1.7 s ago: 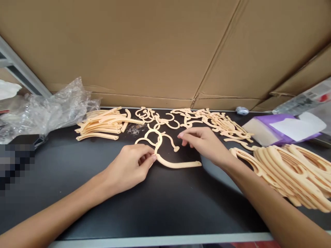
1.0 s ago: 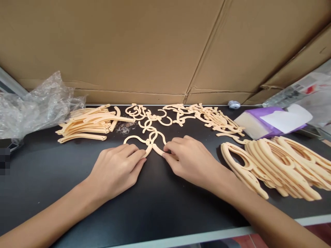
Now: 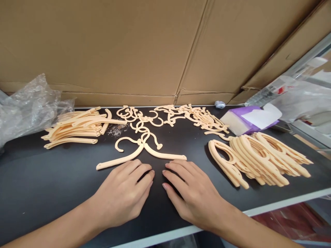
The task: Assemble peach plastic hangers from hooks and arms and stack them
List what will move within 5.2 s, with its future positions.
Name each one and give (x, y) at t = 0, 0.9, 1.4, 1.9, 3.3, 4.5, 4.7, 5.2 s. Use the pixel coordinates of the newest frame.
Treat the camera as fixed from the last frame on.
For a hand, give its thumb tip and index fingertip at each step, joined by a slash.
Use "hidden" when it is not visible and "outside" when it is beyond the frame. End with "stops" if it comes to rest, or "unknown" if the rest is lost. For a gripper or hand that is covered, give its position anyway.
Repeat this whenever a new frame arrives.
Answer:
peach plastic hanger with hook: (143, 145) (143, 145) (141, 142) (140, 150) (105, 162) (103, 158) (101, 145) (80, 115)
peach notched hanger end piece: hidden hidden (179, 110) (180, 119) (159, 154) (162, 145) (165, 139) (151, 136)
left hand: (149, 180)/(155, 175) (148, 179)/(153, 177) (163, 167)/(165, 165) (170, 162)/(171, 166) (142, 159)/(144, 166) (143, 156)/(149, 154) (141, 157)/(155, 153) (139, 140)/(141, 151)
right hand: (167, 182)/(163, 176) (176, 123)/(172, 124) (180, 109)/(175, 116) (179, 112)/(173, 113) (162, 151)/(163, 156) (167, 143)/(170, 152) (172, 135)/(171, 144) (158, 141)/(152, 144)

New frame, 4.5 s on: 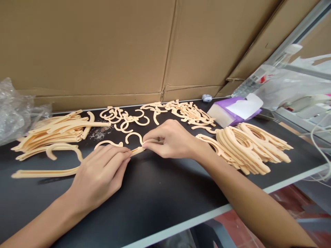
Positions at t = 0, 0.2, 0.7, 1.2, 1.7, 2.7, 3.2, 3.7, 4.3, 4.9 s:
peach plastic hanger with hook: (80, 167) (74, 153) (44, 123) (121, 105) (145, 121) (76, 178) (84, 176) (93, 171) (86, 169) (88, 168)
peach notched hanger end piece: (144, 147) (145, 140) (126, 139) (96, 214) (67, 213) (3, 209) (3, 210) outside outside outside
peach notched hanger end piece: hidden hidden hidden hidden hidden hidden hidden (173, 117) (168, 121) (162, 123)
left hand: (125, 159)/(131, 157) (122, 161)/(133, 156) (115, 144)/(121, 155) (119, 158)/(111, 178) (119, 154)/(104, 165) (124, 157)/(133, 151) (134, 162)/(136, 157) (142, 169)/(141, 167) (132, 161)/(130, 165) (128, 161)/(131, 168)
right hand: (148, 143)/(152, 153) (150, 136)/(152, 145) (133, 143)/(129, 146) (150, 125)/(142, 108) (152, 122)/(163, 132) (136, 157)/(131, 157) (167, 120)/(165, 118) (174, 121)/(174, 121) (179, 127)/(173, 126) (163, 123)/(165, 124)

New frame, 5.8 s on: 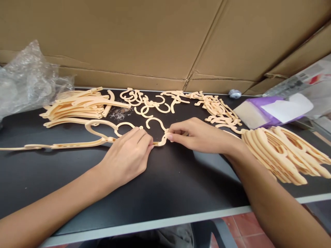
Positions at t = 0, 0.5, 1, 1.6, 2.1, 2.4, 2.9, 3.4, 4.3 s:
peach plastic hanger with hook: (107, 140) (106, 140) (106, 139) (105, 139) (105, 138) (106, 137) (109, 127) (112, 94) (147, 70)
peach notched hanger end piece: (25, 148) (23, 148) (32, 146) (30, 146) (30, 150) (29, 147) (18, 155) (30, 136) (97, 90)
peach notched hanger end piece: (164, 138) (164, 137) (164, 137) (162, 137) (162, 138) (161, 138) (170, 120) (184, 105) (205, 91)
left hand: (150, 143)/(148, 148) (150, 143)/(148, 148) (149, 142)/(148, 147) (149, 142)/(148, 147) (148, 142)/(148, 147) (149, 142)/(149, 147) (145, 141)/(155, 130) (143, 129)/(146, 127) (105, 97)/(98, 82)
right hand: (167, 137)/(175, 144) (166, 134)/(171, 141) (165, 133)/(173, 140) (165, 132)/(171, 139) (164, 134)/(174, 142) (163, 136)/(172, 144) (171, 117)/(172, 122) (184, 103)/(183, 112) (209, 88)/(205, 95)

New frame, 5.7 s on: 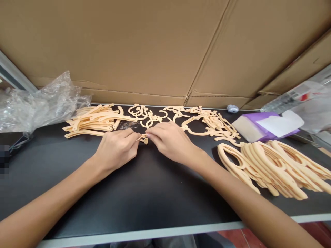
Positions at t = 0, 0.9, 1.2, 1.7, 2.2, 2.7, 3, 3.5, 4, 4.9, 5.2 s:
peach plastic hanger with hook: (185, 128) (188, 129) (188, 129) (188, 129) (188, 129) (187, 128) (187, 129) (187, 133) (193, 134) (193, 130) (189, 129)
peach notched hanger end piece: (142, 138) (145, 140) (145, 139) (145, 139) (145, 141) (143, 140) (143, 141) (142, 136) (143, 130) (144, 132) (141, 138)
left hand: (138, 137)/(137, 142) (141, 141)/(142, 145) (141, 141)/(142, 145) (140, 140)/(141, 144) (142, 142)/(140, 147) (139, 141)/(136, 147) (139, 140)/(135, 149) (137, 137)/(135, 144) (139, 133)/(141, 133) (142, 132)/(139, 139) (145, 141)/(137, 146)
right hand: (150, 135)/(148, 138) (151, 136)/(153, 139) (150, 136)/(154, 139) (150, 135)/(154, 140) (150, 137)/(156, 142) (149, 136)/(155, 142) (148, 137)/(155, 142) (148, 132)/(156, 140) (151, 127)/(158, 139) (151, 127)/(157, 135) (148, 132)/(153, 137)

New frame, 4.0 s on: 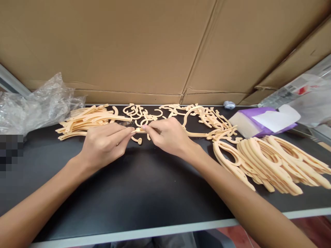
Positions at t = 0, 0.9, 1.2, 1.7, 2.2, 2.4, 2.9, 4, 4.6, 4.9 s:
peach plastic hanger with hook: (186, 132) (186, 128) (182, 127) (177, 130) (180, 129) (180, 131) (180, 134) (174, 138) (172, 140) (174, 137)
peach notched hanger end piece: (136, 130) (136, 131) (134, 137) (125, 130) (133, 138) (135, 140) (135, 144) (133, 152) stops
peach notched hanger end piece: (217, 133) (218, 131) hidden hidden hidden hidden hidden (210, 129) (208, 130) (208, 130)
left hand: (131, 133)/(133, 133) (134, 132)/(133, 139) (138, 140)/(131, 146) (131, 133)/(124, 141) (132, 137)/(133, 140) (132, 139)/(133, 141) (132, 144)/(134, 146) (134, 152)/(133, 154) stops
right hand: (144, 126)/(152, 138) (144, 126)/(151, 134) (141, 132)/(148, 137) (139, 136)/(146, 140) (142, 134)/(148, 139) (143, 135)/(148, 140) (139, 140)/(147, 144) (138, 146)/(142, 150) (140, 150)/(143, 153) (144, 149)/(143, 154)

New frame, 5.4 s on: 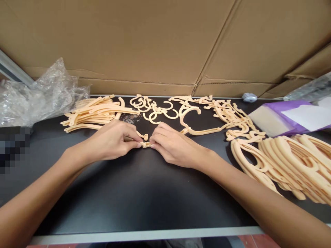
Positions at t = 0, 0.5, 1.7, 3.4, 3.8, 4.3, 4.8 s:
peach plastic hanger with hook: (187, 130) (187, 130) (172, 69) (142, 89) (118, 100) (111, 112) (114, 166)
peach notched hanger end piece: (143, 145) (143, 145) (108, 109) (76, 118) (62, 122) (37, 129) hidden
peach notched hanger end piece: (229, 125) (231, 126) (236, 82) (201, 102) (178, 112) (167, 119) (175, 130)
left hand: (141, 143)/(142, 148) (138, 143)/(139, 150) (121, 107)/(122, 106) (85, 113)/(83, 116) unknown
right hand: (151, 144)/(152, 150) (150, 143)/(150, 148) (195, 95)/(191, 100) (208, 85)/(204, 104) (168, 121)/(171, 117) (167, 122)/(170, 126) (170, 129)/(172, 134)

